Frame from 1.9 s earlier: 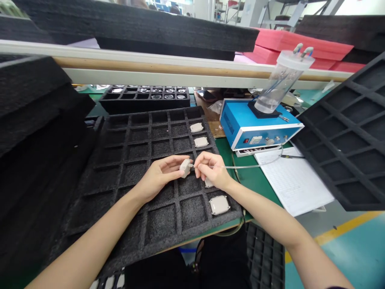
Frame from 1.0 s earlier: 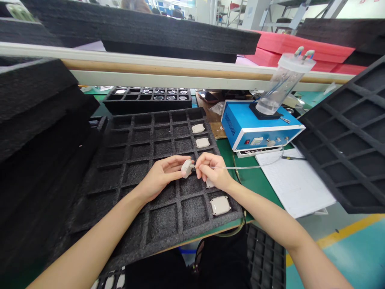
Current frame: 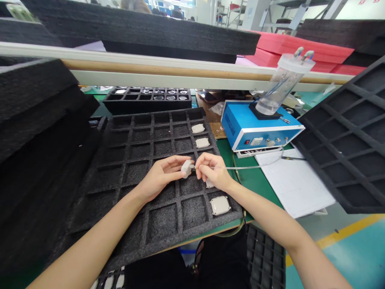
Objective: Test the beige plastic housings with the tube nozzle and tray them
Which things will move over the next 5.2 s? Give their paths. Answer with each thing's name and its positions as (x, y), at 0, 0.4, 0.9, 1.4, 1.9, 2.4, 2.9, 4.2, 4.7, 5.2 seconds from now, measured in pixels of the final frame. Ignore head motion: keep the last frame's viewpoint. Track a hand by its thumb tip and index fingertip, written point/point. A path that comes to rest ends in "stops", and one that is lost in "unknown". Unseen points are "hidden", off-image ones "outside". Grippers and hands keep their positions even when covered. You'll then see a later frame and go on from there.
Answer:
beige plastic housing: (187, 168) (187, 169) (187, 168) (187, 168) (187, 168) (187, 169) (187, 179) (195, 214) stops
clear tube with nozzle: (195, 166) (195, 167) (195, 167) (195, 167) (195, 166) (195, 167) (208, 154) (202, 165) (199, 163) (197, 165)
left hand: (189, 173)/(191, 160) (190, 173)/(192, 160) (189, 174)/(191, 160) (189, 174)/(192, 160) (189, 173)/(192, 160) (189, 173)/(191, 160) (193, 174)/(196, 180) unknown
right hand: (199, 168)/(198, 169) (199, 168)/(198, 169) (199, 169)/(197, 170) (199, 169)/(197, 169) (199, 168)/(197, 170) (199, 168)/(198, 169) (212, 156)/(212, 156) (204, 164)/(204, 165) (204, 163)/(203, 165) (202, 166)/(201, 168)

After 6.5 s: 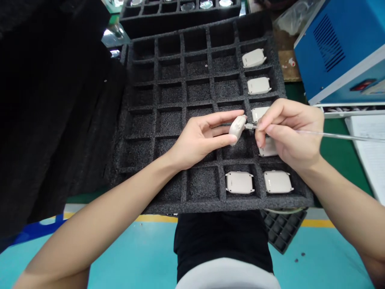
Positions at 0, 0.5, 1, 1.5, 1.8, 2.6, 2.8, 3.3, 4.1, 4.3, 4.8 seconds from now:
left hand: (240, 141)/(247, 113) (241, 140)/(247, 113) (240, 141)/(248, 114) (243, 140)/(246, 113) (241, 141)/(242, 116) (243, 142)/(243, 119) stops
right hand: (260, 125)/(261, 131) (258, 125)/(260, 129) (257, 125)/(259, 129) (260, 127)/(261, 132) (261, 130)/(260, 131) stops

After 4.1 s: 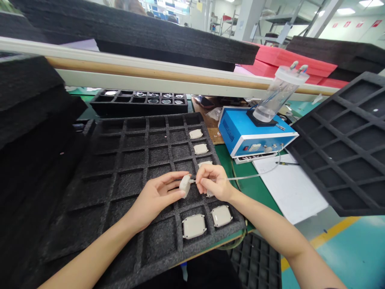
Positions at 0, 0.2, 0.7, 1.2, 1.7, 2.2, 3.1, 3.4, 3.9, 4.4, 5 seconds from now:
beige plastic housing: (185, 185) (185, 185) (185, 185) (185, 185) (185, 185) (185, 185) (185, 185) (185, 185) (180, 182) (192, 196) (190, 198)
clear tube with nozzle: (194, 181) (194, 181) (194, 181) (194, 182) (194, 181) (194, 181) (194, 182) (194, 181) (204, 170) (202, 171) (199, 177)
left hand: (187, 192)/(188, 175) (188, 191)/(189, 175) (188, 191)/(189, 175) (188, 192)/(189, 175) (188, 192)/(189, 176) (188, 192)/(189, 175) (187, 192)/(189, 175) (188, 193)/(189, 176) (181, 180)/(186, 171) (193, 192)/(195, 190) unknown
right hand: (199, 183)/(198, 184) (200, 182)/(199, 183) (200, 182)/(199, 184) (199, 183)/(199, 183) (199, 183)/(198, 184) (199, 183)/(198, 184) (199, 183)/(199, 184) (199, 183)/(199, 184) (207, 170)/(206, 172) (207, 171)/(206, 174) (203, 177)/(204, 178)

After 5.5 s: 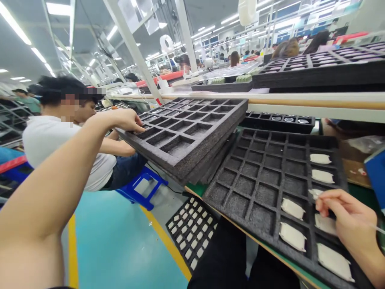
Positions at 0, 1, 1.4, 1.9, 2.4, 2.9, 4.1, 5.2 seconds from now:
beige plastic housing: hidden (259, 200) (298, 186) (303, 192) stops
clear tube with nozzle: (316, 197) (309, 196) (320, 196) (316, 195) stops
left hand: (145, 128)/(142, 124) (264, 221)/(291, 196) (305, 188)/(303, 176) (304, 199)/(310, 186) stops
right hand: (318, 197)/(320, 198) (316, 201)/(316, 203) (328, 201)/(326, 203) (322, 196)/(323, 202) (317, 195)/(319, 201) (317, 196)/(320, 201) (318, 196)/(321, 202) (323, 199)/(323, 201)

